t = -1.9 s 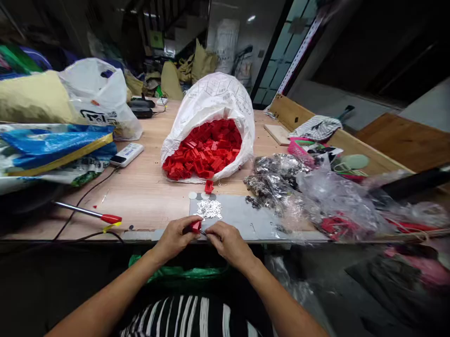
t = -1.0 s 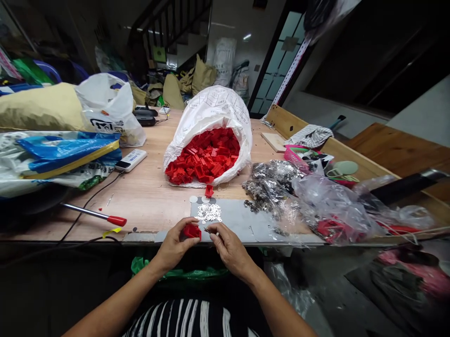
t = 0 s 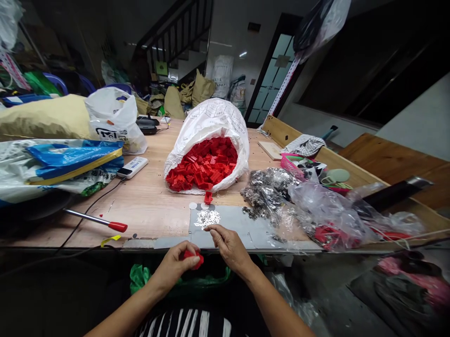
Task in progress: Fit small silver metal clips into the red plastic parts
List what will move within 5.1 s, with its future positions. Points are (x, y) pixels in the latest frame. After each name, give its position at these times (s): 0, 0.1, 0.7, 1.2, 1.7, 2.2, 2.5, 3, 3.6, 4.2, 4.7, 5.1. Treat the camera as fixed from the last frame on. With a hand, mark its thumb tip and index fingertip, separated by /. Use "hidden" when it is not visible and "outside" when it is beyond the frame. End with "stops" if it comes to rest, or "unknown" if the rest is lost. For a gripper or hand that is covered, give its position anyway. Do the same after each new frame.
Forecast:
red plastic housing: (208, 198) (208, 198) (208, 196) (200, 237) (196, 238) (193, 240) (193, 239) (192, 238) (195, 245) (194, 250) stops
small yellow-handled screwdriver: hidden hidden hidden hidden hidden hidden hidden (254, 224) (214, 244) (215, 241) (211, 246) (216, 244)
small silver metal clip: hidden hidden hidden hidden hidden hidden (247, 224) (245, 221) (205, 241) (203, 237) (202, 243) (205, 245)
left hand: (200, 256)/(195, 259) (198, 263)/(198, 266) (195, 259)/(200, 254) (201, 246)/(201, 231) (195, 240)/(194, 229) (193, 241)/(190, 228) (193, 240)/(190, 228) (195, 245)/(189, 230) (195, 251)/(199, 238) (192, 241)/(201, 239) (195, 245)/(204, 246) (193, 243)/(204, 239)
right hand: (212, 230)/(204, 228) (213, 225)/(207, 223) (208, 202)/(206, 200) (220, 226)/(217, 228) (256, 219)/(254, 217) (255, 224)/(251, 223) (251, 224)/(249, 224) (246, 221)/(245, 221) (207, 244)/(204, 245) (208, 241)/(201, 238) (206, 248)/(197, 245) (207, 245)/(200, 243)

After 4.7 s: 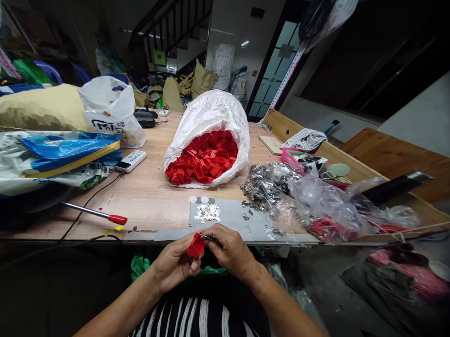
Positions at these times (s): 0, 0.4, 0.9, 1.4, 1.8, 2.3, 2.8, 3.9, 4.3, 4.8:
red plastic housing: (196, 246) (196, 246) (197, 255) (202, 244) (202, 248) (193, 239) (189, 234) (194, 235) (192, 228) (195, 226)
small yellow-handled screwdriver: (212, 239) (216, 237) (212, 240) (219, 235) (218, 241) (218, 230) hidden (214, 237) (213, 235) (208, 236)
left hand: (195, 237)/(204, 239) (194, 236)/(204, 232) (200, 243)/(205, 232) (205, 251)/(208, 235) (204, 254)/(207, 242) (194, 242)/(193, 231) (191, 237)/(190, 225) (194, 235)/(195, 222) (197, 235)/(196, 223) (198, 235)/(201, 221)
right hand: (207, 241)/(198, 238) (208, 238)/(200, 236) (202, 251)/(210, 245) (208, 240)/(215, 238) (210, 248)/(212, 241) (207, 231)/(208, 228) (209, 219)/(208, 218) (207, 242)/(204, 236) (210, 236)/(204, 230) (208, 236)/(202, 235)

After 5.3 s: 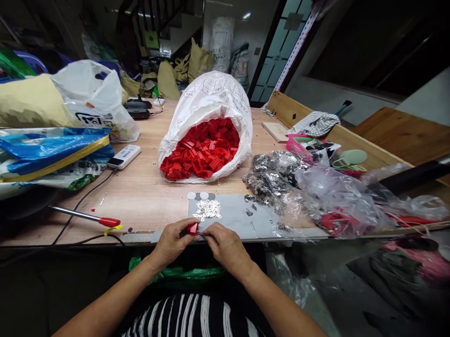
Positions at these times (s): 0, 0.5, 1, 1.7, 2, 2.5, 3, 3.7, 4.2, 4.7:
red plastic housing: (193, 228) (190, 233) (190, 240) (191, 241) (193, 260) hidden hidden hidden hidden hidden
red plastic housing: hidden hidden hidden hidden hidden hidden (190, 242) (195, 251) (192, 241) (193, 245)
small yellow-handled screwdriver: (207, 236) (208, 233) hidden hidden hidden hidden hidden hidden (242, 216) (226, 239)
small silver metal clip: hidden hidden hidden hidden hidden hidden hidden (251, 212) (233, 222) (208, 240)
left hand: (196, 235)/(200, 222) (195, 240)/(197, 227) (187, 233)/(187, 235) (186, 234)/(190, 235) (194, 250)/(191, 256) (191, 264)/(195, 253) (186, 235)/(199, 237) (196, 244)/(199, 235) (188, 236)/(195, 228) (195, 247)/(188, 235)
right hand: (207, 236)/(201, 236) (211, 236)/(204, 232) (203, 247)/(194, 228) (200, 243)/(194, 239) (207, 219)/(201, 219) (212, 181)/(205, 175) (200, 245)/(191, 242) (256, 208)/(255, 207) (233, 219)/(233, 216) (212, 239)/(213, 240)

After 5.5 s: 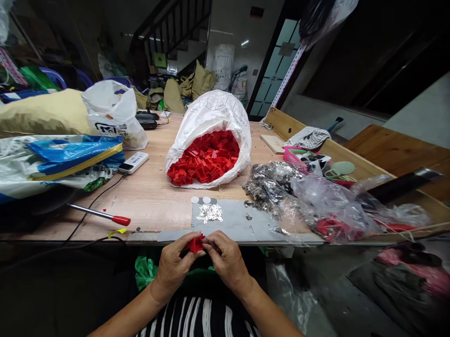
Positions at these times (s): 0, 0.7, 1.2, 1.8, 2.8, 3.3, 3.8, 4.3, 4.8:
red plastic housing: (196, 243) (199, 248) (202, 253) (187, 237) (191, 234) (192, 236) (195, 237) (198, 234) (197, 225)
small yellow-handled screwdriver: (212, 244) (215, 241) (218, 247) hidden (212, 234) (206, 240) (208, 238) (210, 236) (212, 234)
left hand: (201, 251)/(200, 234) (203, 254)/(204, 238) (206, 260)/(208, 245) (192, 241)/(188, 231) (193, 234)/(192, 222) (194, 232)/(194, 222) (197, 235)/(199, 224) (199, 237)/(198, 221) (200, 234)/(204, 220)
right hand: (206, 243)/(202, 245) (203, 244)/(212, 243) (211, 252)/(215, 249) (209, 221)/(208, 222) (207, 235)/(202, 236) (207, 241)/(198, 237) (206, 249)/(196, 242) (215, 236)/(209, 226) (211, 235)/(207, 232)

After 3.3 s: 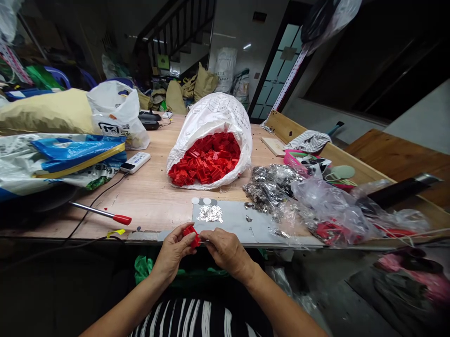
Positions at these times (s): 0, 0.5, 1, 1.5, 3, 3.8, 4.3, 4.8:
red plastic housing: (192, 236) (195, 237) (198, 234) (197, 226) (196, 237) (194, 265) hidden hidden
left hand: (195, 232)/(194, 222) (198, 235)/(199, 225) (199, 238)/(198, 222) (201, 235)/(204, 220) (192, 229)/(195, 232) (196, 267)/(199, 270) (195, 268)/(200, 262) (188, 182)/(184, 169)
right hand: (207, 242)/(198, 238) (206, 249)/(196, 242) (215, 237)/(209, 227) (211, 235)/(208, 233) (206, 245)/(198, 230) (246, 225)/(246, 221) (245, 220)/(243, 220) (239, 222)/(236, 221)

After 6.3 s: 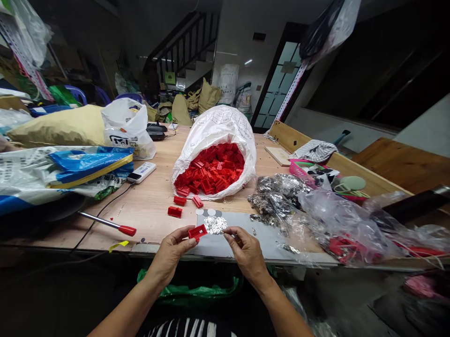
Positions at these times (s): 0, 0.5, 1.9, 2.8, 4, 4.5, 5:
red plastic housing: (198, 232) (198, 244) (199, 265) (201, 271) (208, 263) (205, 270) (198, 250)
small yellow-handled screwdriver: (235, 238) (218, 245) hidden (218, 254) (225, 255) (226, 267) (260, 233)
small silver metal clip: (223, 231) (204, 244) hidden hidden hidden hidden hidden
left hand: (196, 239)/(195, 225) (192, 234)/(200, 228) (200, 248)/(202, 249) (204, 251)/(201, 258) (211, 272)/(214, 256) (206, 279)/(207, 264) (200, 252)/(198, 242)
right hand: (227, 234)/(223, 232) (208, 244)/(206, 245) (206, 256)/(202, 259) (208, 261)/(211, 255) (212, 261)/(217, 255) (217, 276)/(217, 265) (254, 236)/(256, 234)

